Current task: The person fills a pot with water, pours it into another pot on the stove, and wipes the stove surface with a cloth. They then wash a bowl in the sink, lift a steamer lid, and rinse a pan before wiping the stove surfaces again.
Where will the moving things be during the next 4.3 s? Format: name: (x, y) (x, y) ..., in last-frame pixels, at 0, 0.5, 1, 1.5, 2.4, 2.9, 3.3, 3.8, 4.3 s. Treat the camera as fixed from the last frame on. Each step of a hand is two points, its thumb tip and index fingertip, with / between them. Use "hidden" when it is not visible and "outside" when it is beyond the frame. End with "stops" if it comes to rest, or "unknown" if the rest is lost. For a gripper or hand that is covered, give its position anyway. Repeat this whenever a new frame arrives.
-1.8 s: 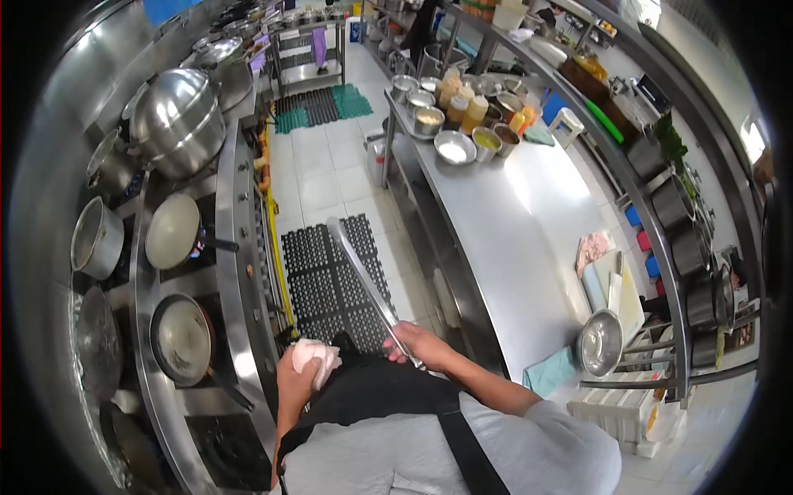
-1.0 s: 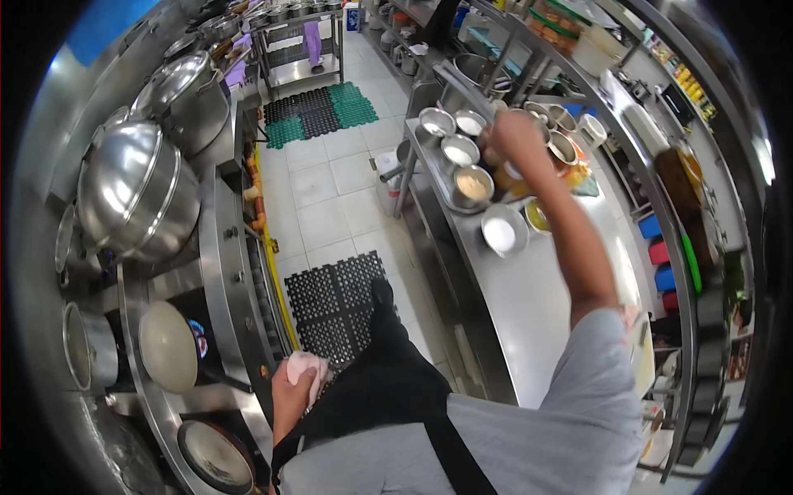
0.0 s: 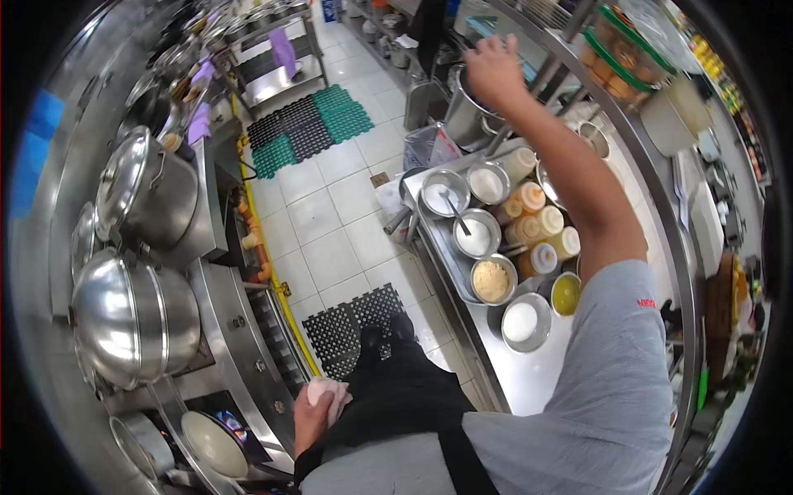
pale pink cloth: (328, 394) (360, 362) (504, 478) outside outside outside hidden hidden hidden
left hand: (328, 394)/(328, 387) (366, 361)/(366, 351) (505, 481)/(511, 470) outside outside outside outside outside outside
right hand: (475, 65)/(478, 61) (430, 426)/(437, 419) (503, 493)/(509, 476) outside outside outside outside outside outside

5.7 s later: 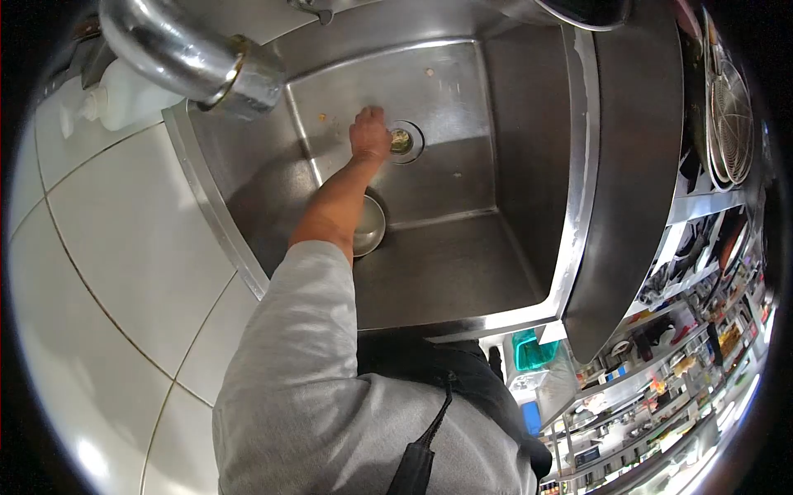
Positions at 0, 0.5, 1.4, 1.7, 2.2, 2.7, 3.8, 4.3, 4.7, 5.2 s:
metal sink drain strainer: (401, 141) (401, 141) (318, 155) (415, 188) (402, 143) stops
clump of food scraps: (400, 141) (399, 141) (434, 174) (454, 196) (487, 272) (538, 378) hidden hidden hidden hidden
chrome tap handle: (315, 9) (315, 9) (315, 9) (315, 9) (315, 9) (315, 9) (315, 9) outside outside outside
left hand: (386, 132)/(381, 116) (383, 135)/(375, 123) (311, 222)/(296, 229) (385, 239)/(374, 246) (386, 159)/(384, 156) (350, 221)/(349, 211) (335, 94)/(357, 86) (249, 16)/(267, 8) (369, 123)/(364, 119) (356, 114)/(347, 104)
right hand: (499, 397)/(499, 393) (507, 396)/(507, 393) (532, 240)/(488, 232) (463, 178)/(436, 174) (493, 258)/(478, 263) (558, 381)/(550, 383) (519, 415)/(530, 394) (292, 101)/(300, 103) (379, 136)/(373, 127) (330, 97)/(325, 101)

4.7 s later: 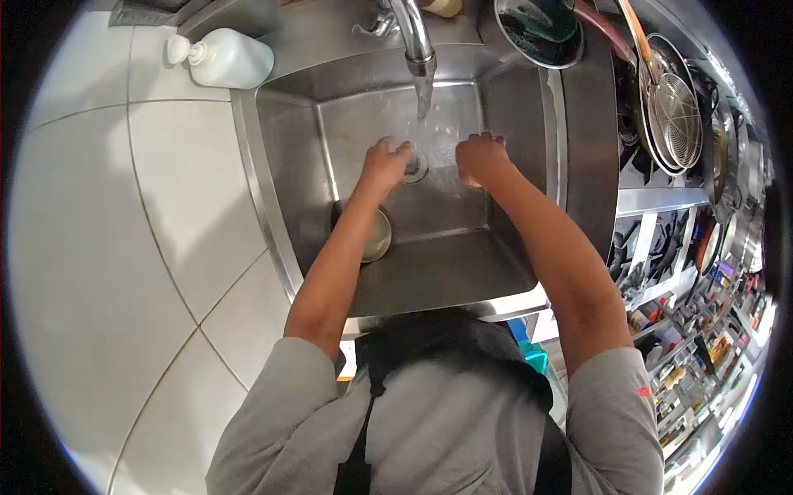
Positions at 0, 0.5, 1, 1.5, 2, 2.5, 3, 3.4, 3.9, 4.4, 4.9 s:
small steel bowl: (370, 235) (370, 235) (392, 196) (454, 110) (427, 102) (431, 107) (429, 127) (415, 145) (434, 159) (402, 162) (422, 208)
green and grey scouring sponge: (541, 25) (541, 25) (541, 25) (520, 23) (513, 19) (516, 28) (546, 14) (435, 150) (434, 138) (387, 145) (414, 130)
left hand: (400, 135)/(393, 133) (389, 128)/(379, 122) (369, 211)/(371, 214) (433, 133)/(436, 131) (401, 121)/(398, 92) (411, 119)/(401, 91) (404, 129)/(390, 111) (380, 143)/(387, 137) (400, 153)/(419, 164) (368, 154)/(399, 162) (391, 149)/(411, 170)
right hand: (417, 136)/(411, 132) (392, 102)/(382, 107) (553, 62)/(556, 62) (527, 35)/(524, 20) (520, 12)/(531, 23) (514, 23)/(527, 30) outside (432, 176)/(433, 156) (433, 158)/(432, 142) (390, 168)/(395, 150) (410, 160)/(413, 154)

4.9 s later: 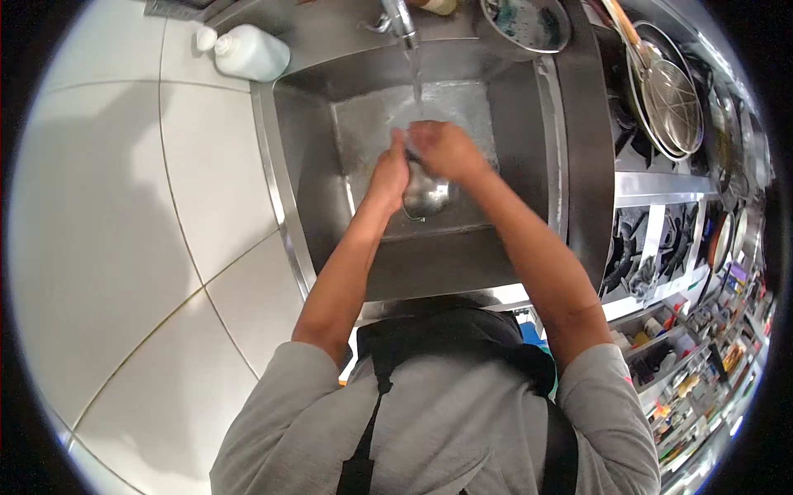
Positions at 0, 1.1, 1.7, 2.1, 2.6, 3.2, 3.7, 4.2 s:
small steel bowl: (424, 186) (430, 108) (449, 98) (441, 121) (410, 126) (509, 102) (459, 259) (551, 245)
green and grey scouring sponge: (419, 120) (525, 26) (522, 9) stops
left hand: (395, 134)/(416, 155) (433, 91)/(429, 98) (421, 91)/(433, 100) (419, 146)/(418, 138) (399, 152)/(399, 146) (447, 78)/(430, 65) (408, 322)/(385, 285) (554, 267)/(557, 237)
right hand: (412, 142)/(417, 138) (526, 30)/outside (427, 118)/(429, 117) (395, 89)/(392, 92) (450, 166)/(445, 143) (510, 149)/(522, 151) (471, 293)/(486, 280) (567, 275)/(564, 267)

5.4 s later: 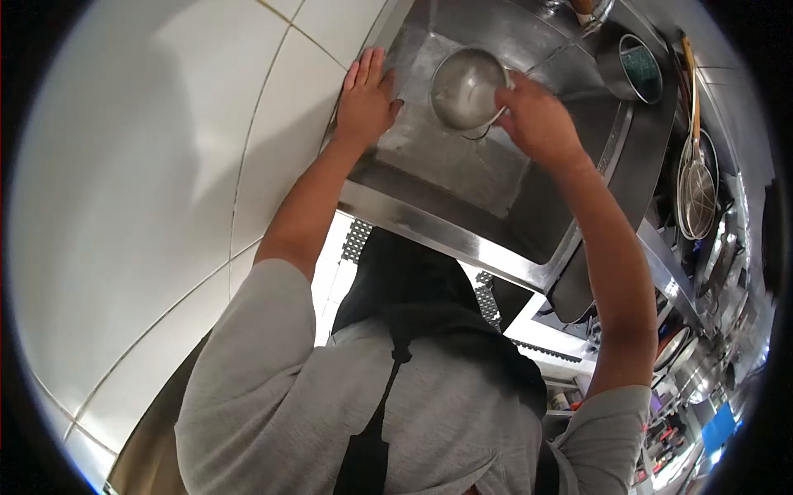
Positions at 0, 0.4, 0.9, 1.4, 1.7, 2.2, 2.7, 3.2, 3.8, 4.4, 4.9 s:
small steel bowl: (471, 90) (559, 78) (496, 81) (487, 87) (552, 56) (566, 82) (587, 138) (619, 149) (540, 64) (535, 63) (529, 77)
left hand: (399, 103)/(393, 74) (450, 216)/(428, 209) (478, 95)/(475, 92) (468, 100)/(471, 95) (535, 41)/(529, 53) (599, 23)/(598, 26) (492, 286)/(519, 272) (579, 185)/(593, 163) (543, 50)/(534, 36) (540, 41)/(543, 36) (544, 8)/outside
right hand: (503, 118)/(507, 104) (579, 107)/(585, 97) (534, 102)/(538, 93) (524, 130)/(523, 116) (567, 84)/(570, 84) (562, 109)/(569, 113) (568, 177)/(571, 179) (601, 192)/(608, 194) (548, 41)/(546, 46) (544, 27)/(534, 32) (563, 61)/(545, 56)

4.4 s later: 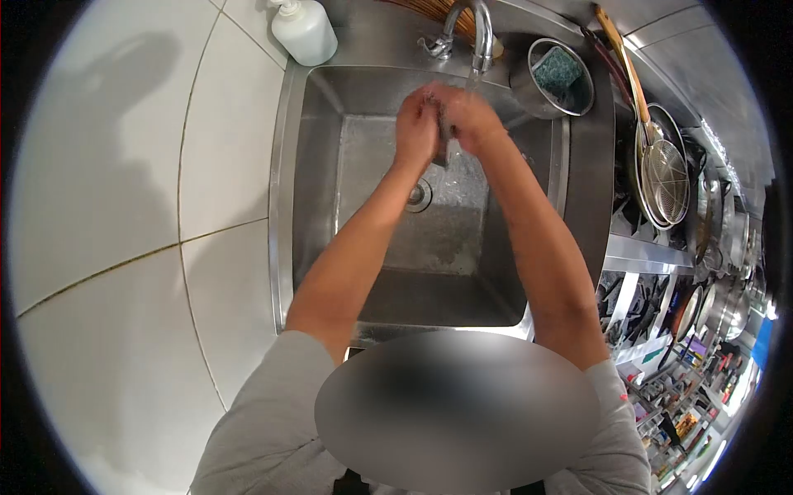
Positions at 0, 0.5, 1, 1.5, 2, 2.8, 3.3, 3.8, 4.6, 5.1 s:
pale pink cloth: hidden hidden hidden outside outside (567, 469) (593, 475) hidden hidden hidden
small steel bowl: (440, 134) (436, 155) (451, 290) (498, 459) (586, 443) (621, 411) (618, 442) hidden hidden hidden
left hand: (436, 105)/(440, 95) (428, 62)/(420, 42) (433, 117)/(437, 92) (488, 437)/(485, 433) (591, 439)/(604, 439) (626, 406)/(632, 401) (632, 441)/(632, 435) (634, 383)/(629, 380) (663, 329)/(658, 326) (688, 372)/(692, 363)
right hand: (434, 88)/(427, 97) (469, 117)/(447, 121) (439, 327)/(432, 300) (478, 494)/(489, 483) (496, 480)/(501, 476) (567, 468)/(566, 470) (613, 451)/(611, 448) (589, 475)/(588, 471) (628, 451)/(623, 448) (648, 434)/(648, 428)

